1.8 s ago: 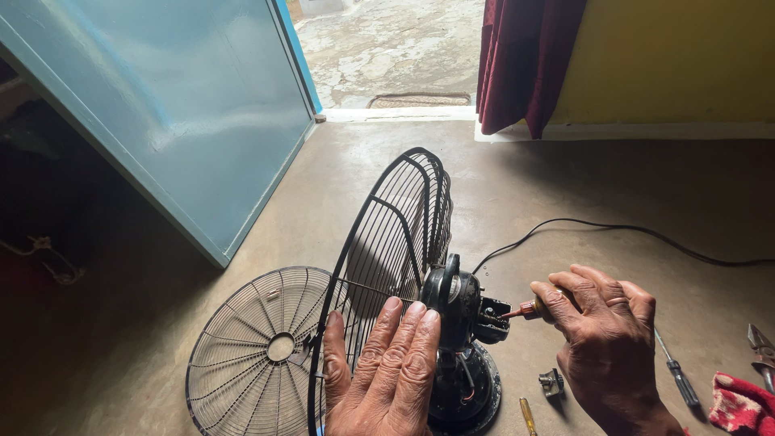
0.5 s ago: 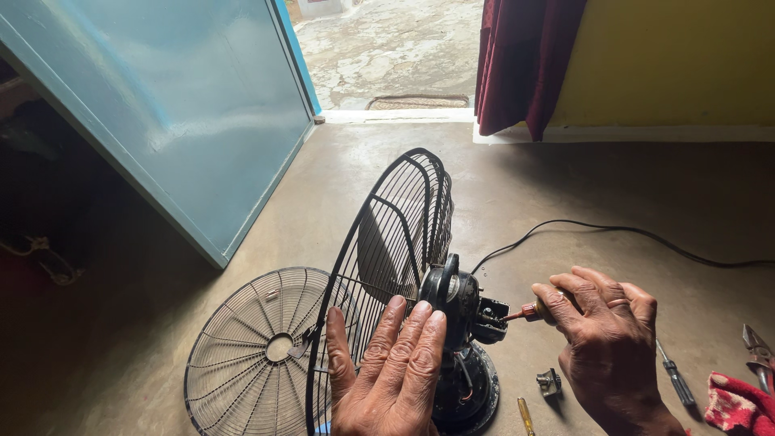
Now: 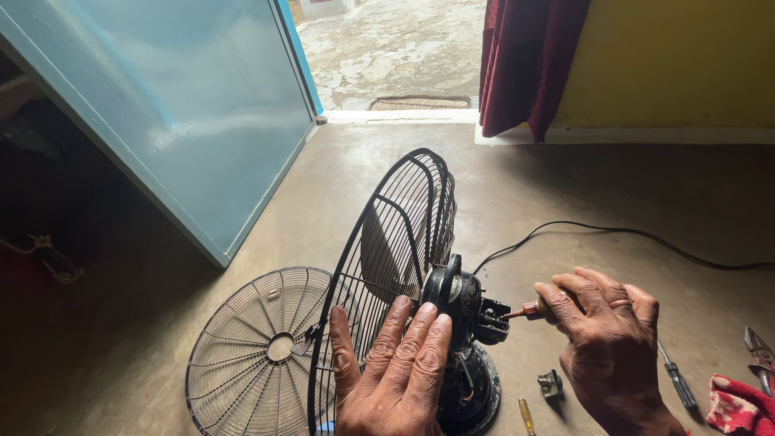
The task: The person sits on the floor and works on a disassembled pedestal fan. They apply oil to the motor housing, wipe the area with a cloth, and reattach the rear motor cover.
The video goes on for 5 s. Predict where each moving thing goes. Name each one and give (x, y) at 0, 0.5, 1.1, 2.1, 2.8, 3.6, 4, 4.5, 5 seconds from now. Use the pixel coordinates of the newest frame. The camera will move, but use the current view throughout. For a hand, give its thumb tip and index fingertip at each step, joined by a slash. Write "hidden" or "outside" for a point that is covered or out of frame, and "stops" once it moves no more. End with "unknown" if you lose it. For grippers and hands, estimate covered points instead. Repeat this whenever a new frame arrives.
yellow oil bottle with red nozzle: (550, 309) (550, 308) (557, 294) (555, 298) (555, 300) (556, 297) (555, 301) (556, 308) (564, 309)
left hand: (434, 359)/(439, 327) (436, 358)/(439, 326) (426, 360)/(432, 336) (428, 357)/(433, 339) (428, 356)/(433, 340) (428, 357)/(431, 341) (424, 355)/(431, 341) (439, 354)/(435, 333) (442, 360)/(440, 327)
right hand: (573, 318)/(541, 286) (571, 321)/(540, 287) (569, 313)/(543, 280) (573, 317)/(537, 283) (571, 318)/(538, 285) (575, 322)/(538, 284) (575, 322)/(537, 287) (567, 326)/(541, 289) (562, 325)/(555, 294)

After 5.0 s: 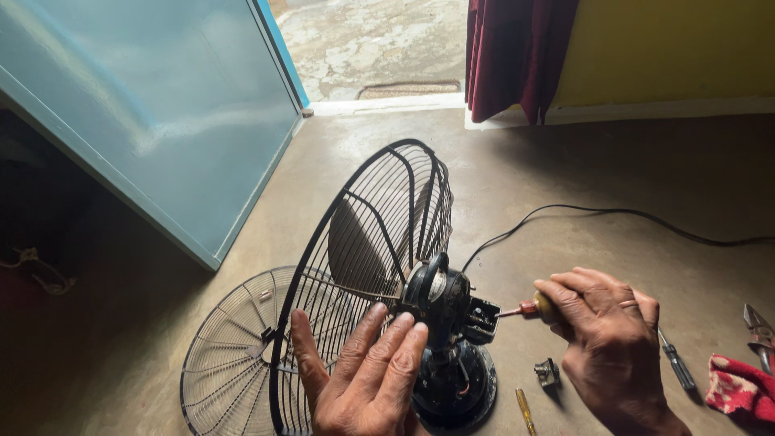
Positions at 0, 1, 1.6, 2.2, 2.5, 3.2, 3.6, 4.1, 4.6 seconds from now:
yellow oil bottle with red nozzle: (546, 305) (551, 318) (563, 324) stops
left hand: (417, 367)/(418, 329) (496, 372)/(499, 345) (519, 427)/(514, 406) outside/(484, 423) outside/(468, 424) (442, 414)/(445, 390) (446, 408)/(448, 385) (440, 399)/(439, 367) (434, 396)/(434, 362)
right hand: (549, 315)/(541, 284) (542, 332)/(552, 306) (559, 335)/(574, 307) (547, 336)/(557, 310) (508, 376)/(515, 349) (481, 369)/(487, 345) (490, 372)/(501, 345) (474, 379)/(470, 342) (468, 383)/(476, 334)

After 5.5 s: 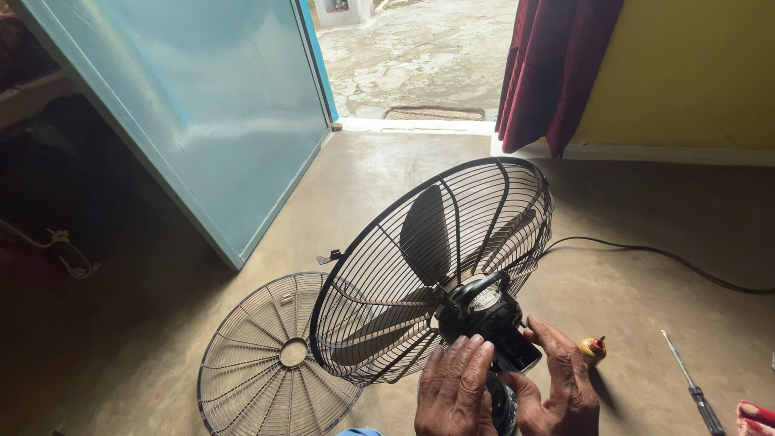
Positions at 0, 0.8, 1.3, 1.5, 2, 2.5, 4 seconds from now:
red and white cloth: (757, 419) (757, 419) (757, 419) (757, 419) outside outside (505, 415)
left hand: (487, 382)/(483, 346) (537, 411)/(544, 377) outside/(694, 434) outside/(741, 416) outside/(744, 412) (672, 425)/(707, 383) (513, 418)/(497, 384)
right hand: (508, 375)/(532, 320) (563, 385)/(577, 342) outside outside outside/(757, 432) (763, 405)/(771, 396) (507, 433)/(515, 422)

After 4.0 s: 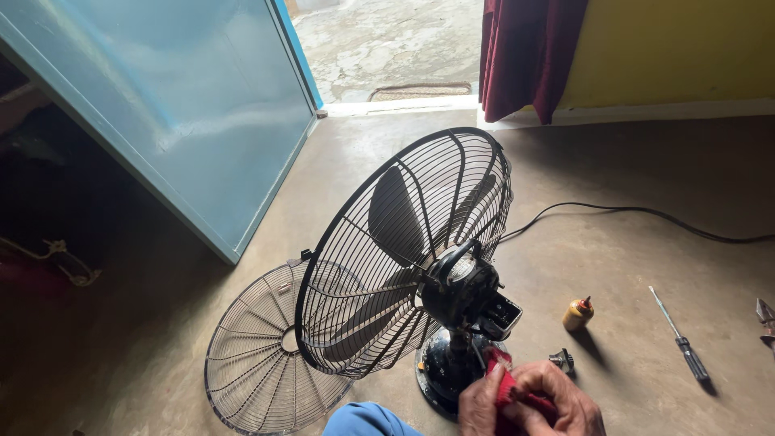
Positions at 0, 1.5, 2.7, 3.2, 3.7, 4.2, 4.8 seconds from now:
red and white cloth: (506, 385) (514, 406) (509, 367) (494, 350) (510, 334) stops
left hand: (515, 388)/(499, 357) (514, 413)/(519, 389) (441, 312)/(449, 257) (441, 315)/(446, 257) (446, 328)/(412, 266) (452, 320)/(407, 276) (449, 303)/(437, 281)
right hand: (510, 402)/(516, 391) (534, 397)/(501, 382) (523, 388)/(511, 369) (508, 373)/(514, 346) (514, 350)/(523, 322) stops

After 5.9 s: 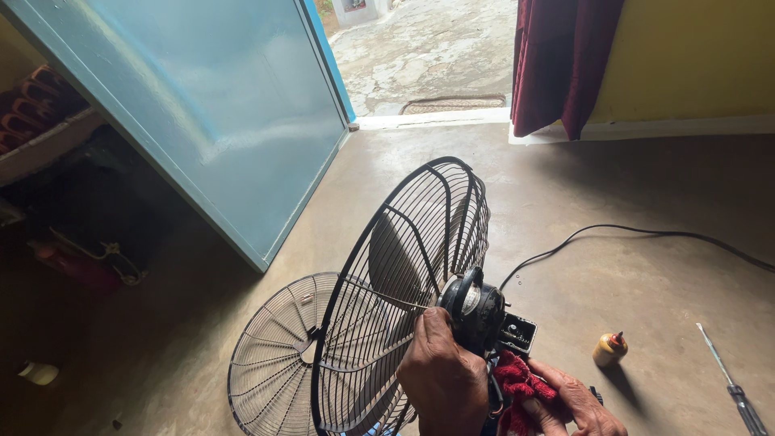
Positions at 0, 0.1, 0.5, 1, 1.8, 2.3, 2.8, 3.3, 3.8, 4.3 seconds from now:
black table fan: (431, 306) (432, 306) (431, 309) (433, 313) (433, 328) (443, 326) (440, 327) (437, 326) (432, 325) (435, 320)
red and white cloth: (517, 388) (517, 388) (512, 391) (499, 393) (488, 405) (495, 417) (491, 419) (482, 414) (486, 434) (486, 425)
left hand: (442, 329)/(443, 315) (446, 338)/(445, 315) (449, 353)/(439, 312) (480, 376)/(460, 312) (510, 395)/(485, 337) (496, 400)/(472, 336) (492, 394)/(476, 345) (497, 406)/(476, 357) (516, 422)/(481, 346) (484, 402)/(452, 342)
right hand: (523, 398)/(533, 364) (527, 400)/(535, 363) (524, 403)/(529, 363) (530, 400)/(523, 360) (527, 387)/(524, 351) (529, 391)/(525, 357) (529, 394)/(525, 359) (533, 395)/(528, 358) (537, 416)/(530, 378) (537, 414)/(531, 375)

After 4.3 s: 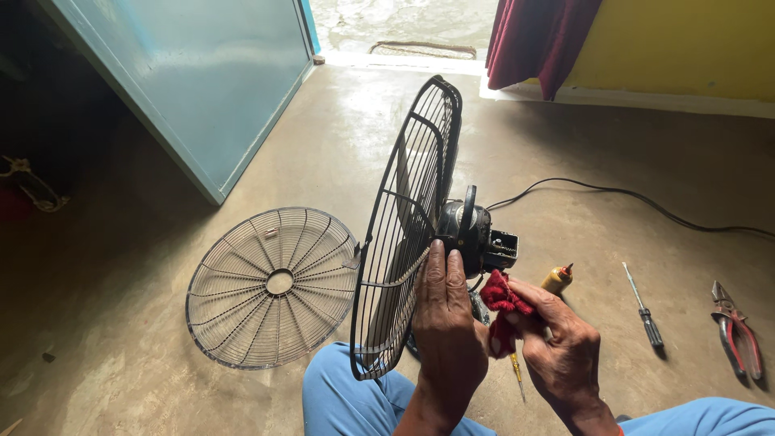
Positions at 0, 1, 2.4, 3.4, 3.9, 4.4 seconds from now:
red and white cloth: (501, 305) (476, 314) (512, 370) (480, 361) stops
left hand: (473, 305)/(450, 250) (457, 246)/(446, 234) (457, 305)/(447, 247) (459, 321)/(453, 266) (481, 340)/(484, 292) (488, 353)/(495, 307)
right hand: (514, 315)/(514, 283) (504, 304)/(503, 270) (514, 380)/(496, 366) (554, 339)/(554, 327) (538, 343)/(542, 311) (530, 340)/(535, 314)

